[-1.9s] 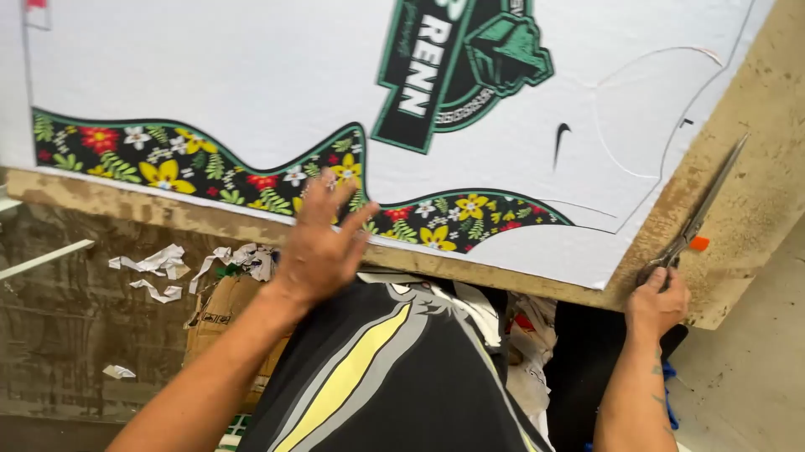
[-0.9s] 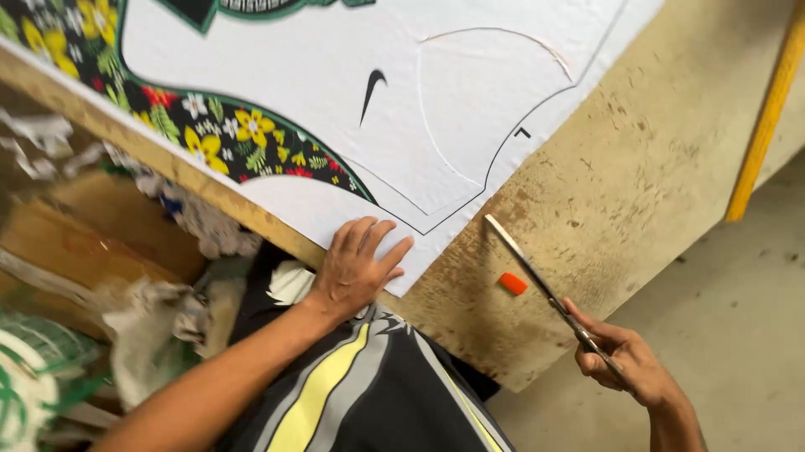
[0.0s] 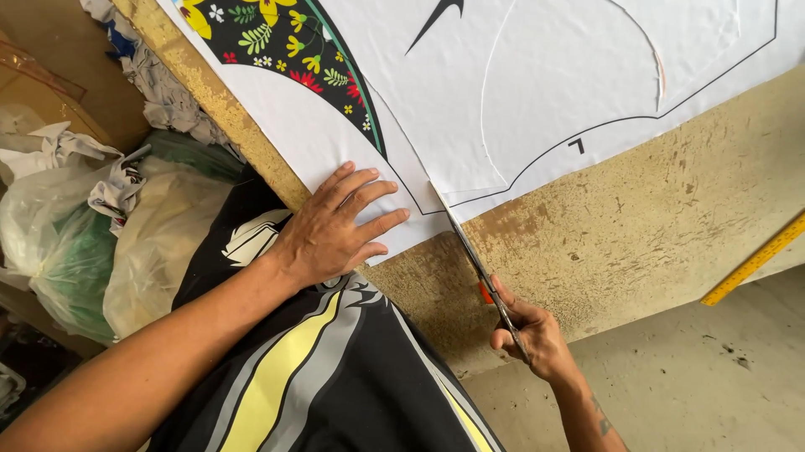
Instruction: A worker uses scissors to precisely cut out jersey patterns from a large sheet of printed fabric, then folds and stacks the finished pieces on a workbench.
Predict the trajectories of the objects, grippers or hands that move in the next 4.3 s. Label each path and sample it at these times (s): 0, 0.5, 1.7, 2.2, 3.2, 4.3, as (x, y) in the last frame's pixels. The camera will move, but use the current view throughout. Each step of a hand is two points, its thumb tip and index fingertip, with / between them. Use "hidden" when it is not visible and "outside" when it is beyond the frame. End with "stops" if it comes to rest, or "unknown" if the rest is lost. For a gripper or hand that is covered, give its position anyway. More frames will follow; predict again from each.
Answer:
large metal scissors: (481, 272) (471, 253) (468, 163) (478, 128) (471, 8) (373, 166)
curved white and floral fabric offcut: (302, 126) (302, 126) (302, 126) (302, 126) (316, 125) (214, 173)
left hand: (387, 248)/(406, 214) (385, 252)/(404, 212) (391, 242)/(399, 208) (349, 147)/(341, 115) (320, 112)/(303, 85) (150, 217)/(161, 187)
right hand: (498, 336)/(484, 303) (485, 316)/(480, 272) (501, 220)/(477, 176) (517, 174)/(497, 143) outside (377, 239)/(392, 171)

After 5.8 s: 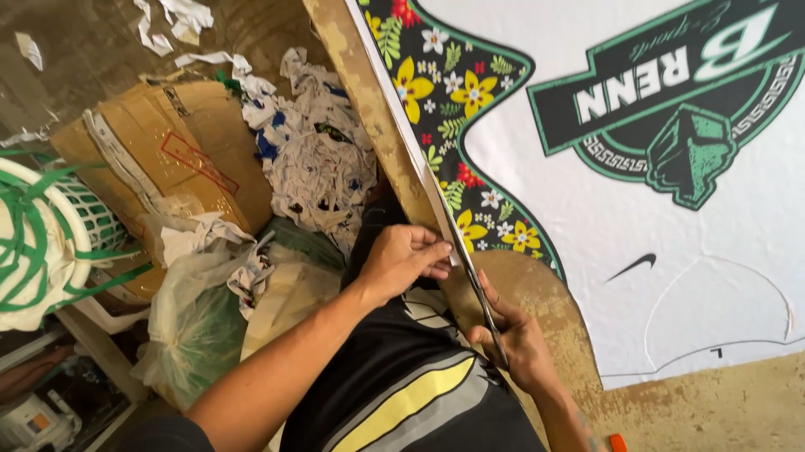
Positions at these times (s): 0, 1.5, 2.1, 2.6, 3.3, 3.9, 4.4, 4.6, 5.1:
large metal scissors: (472, 279) (415, 131) (396, 94) (387, 66) outside outside outside outside outside
thin white fabric strip: (425, 188) (394, 95) (348, 37) (348, 37) (348, 37) (348, 37) (348, 37) (348, 37) hidden
left hand: (452, 250)/(451, 253) (439, 251)/(439, 262) outside (344, 17)/outside (342, 20)/outside (338, 11)/outside (352, 21)/outside (337, 47)/outside outside
right hand: (471, 332)/(475, 275) (390, 153)/(413, 117) (384, 139)/(404, 114) (371, 105)/(399, 85) (339, 25)/(370, 4) outside outside outside outside

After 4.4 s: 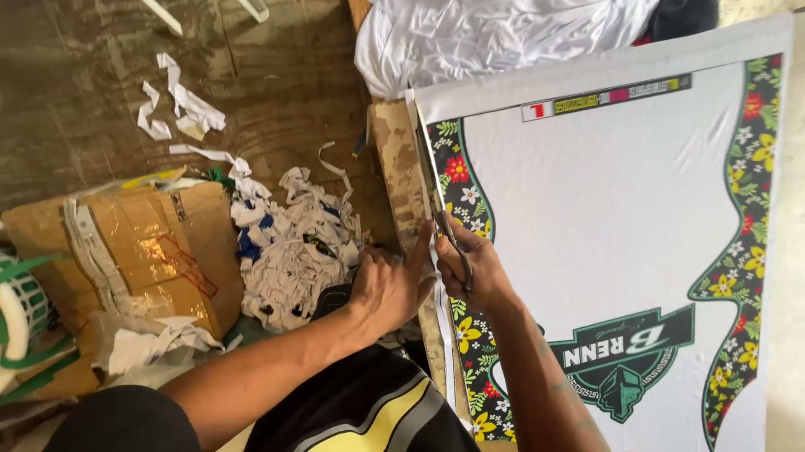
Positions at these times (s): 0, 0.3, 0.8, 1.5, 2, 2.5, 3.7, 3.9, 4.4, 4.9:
large metal scissors: (439, 201) (440, 207) (391, 220) (332, 205) (345, 163) (377, 153) (478, 134) (518, 126) (560, 116) (625, 104)
left hand: (435, 284)/(427, 226) (410, 281)/(418, 228) (376, 204)/(379, 170) (446, 126)/(515, 110) (446, 122)/(516, 107) (444, 127)/(541, 86) (533, 106)/(630, 69) (534, 114)/(637, 81) (538, 114)/(641, 77) (537, 109)/(622, 91)
right hand: (440, 235)/(439, 216) (440, 219)/(429, 232) (376, 260)/(414, 232) (285, 209)/(316, 224) (285, 146)/(329, 178) (317, 128)/(360, 169) (458, 106)/(474, 144) (496, 107)/(497, 142) (552, 93)/(539, 129) (613, 85)/(582, 121)

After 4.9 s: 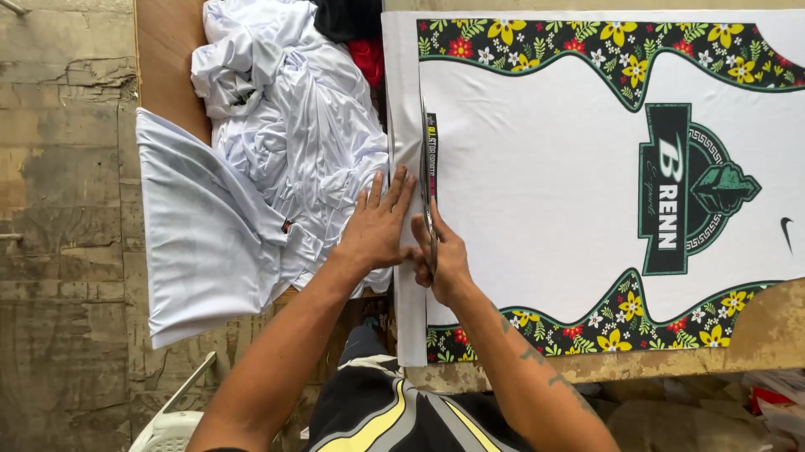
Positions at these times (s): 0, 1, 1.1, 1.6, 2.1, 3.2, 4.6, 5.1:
large metal scissors: (426, 188) (426, 126) (427, 119) (425, 103) (561, 385) outside outside outside
wide white fabric strip: (406, 188) (406, 188) (406, 188) (406, 188) (487, 432) hidden hidden hidden
left hand: (415, 259)/(413, 182) (418, 260)/(412, 181) (418, 260)/(412, 181) (416, 260)/(410, 187) (450, 402)/(452, 395) outside outside outside
right hand: (414, 220)/(430, 210) (418, 129)/(421, 131) (417, 131)/(422, 129) (412, 112)/(419, 114) (548, 420)/(566, 396) outside outside outside

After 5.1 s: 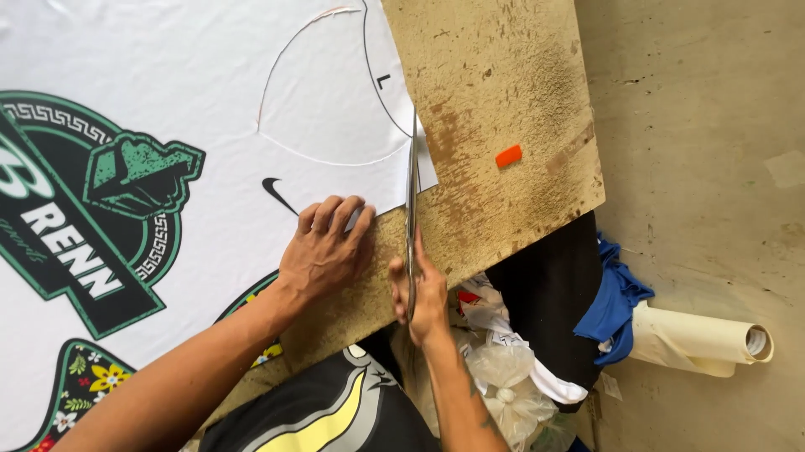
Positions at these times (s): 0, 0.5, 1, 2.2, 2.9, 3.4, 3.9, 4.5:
large metal scissors: (413, 220) (465, 208) (536, 97) (480, 96) (465, 145) (444, 177) (414, 182) (393, 192)
small triangular white fabric scrap: (425, 166) (454, 167) (450, 157) (450, 157) (450, 157) (459, 160) (459, 168) (459, 168)
left hand: (368, 235)/(371, 209) (375, 235)/(373, 207) (422, 212)/(404, 188) (420, 200)/(407, 176) (422, 203)/(407, 177) (427, 207)/(408, 190) (383, 222)/(359, 197) (380, 234)/(352, 199)
right hand: (389, 257)/(408, 231) (455, 249)/(469, 216) (593, 123)/(541, 93) (549, 102)/(478, 77) (527, 181)/(479, 136) (493, 225)/(460, 168) (459, 237)/(434, 179) (427, 252)/(407, 190)

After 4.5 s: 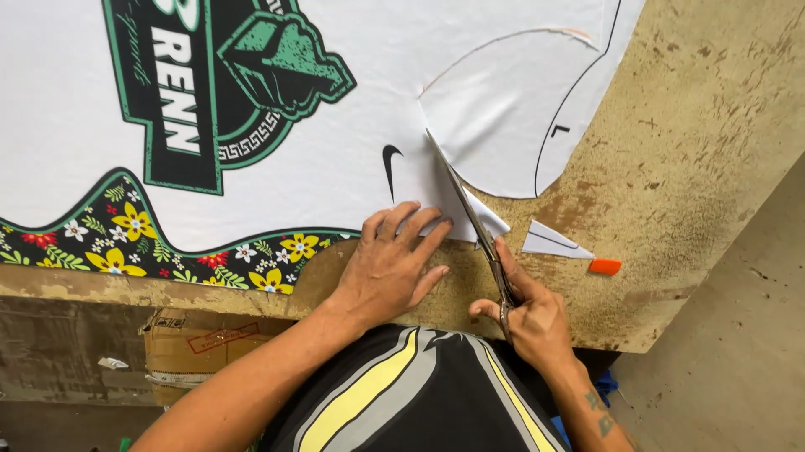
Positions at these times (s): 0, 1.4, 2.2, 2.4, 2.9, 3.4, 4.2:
large metal scissors: (481, 234) (461, 250) (651, 295) (686, 274) (600, 241) (609, 224) (635, 173)
white jersey panel with green logo and floral trim: (170, 75) (170, 75) (185, 150) (333, 190) stops
left hand: (446, 267)/(447, 223) (384, 239)/(375, 206) (337, 296)/(308, 249) (439, 267)/(452, 247) (460, 269)/(493, 238) (463, 262)/(494, 237) (468, 257)/(488, 237)
right hand: (472, 307)/(495, 241) (452, 331)/(484, 252) (671, 359)/(665, 295) (699, 328)/(688, 267) (651, 297)/(622, 257) (660, 287)/(626, 237) (679, 196)/(630, 165)

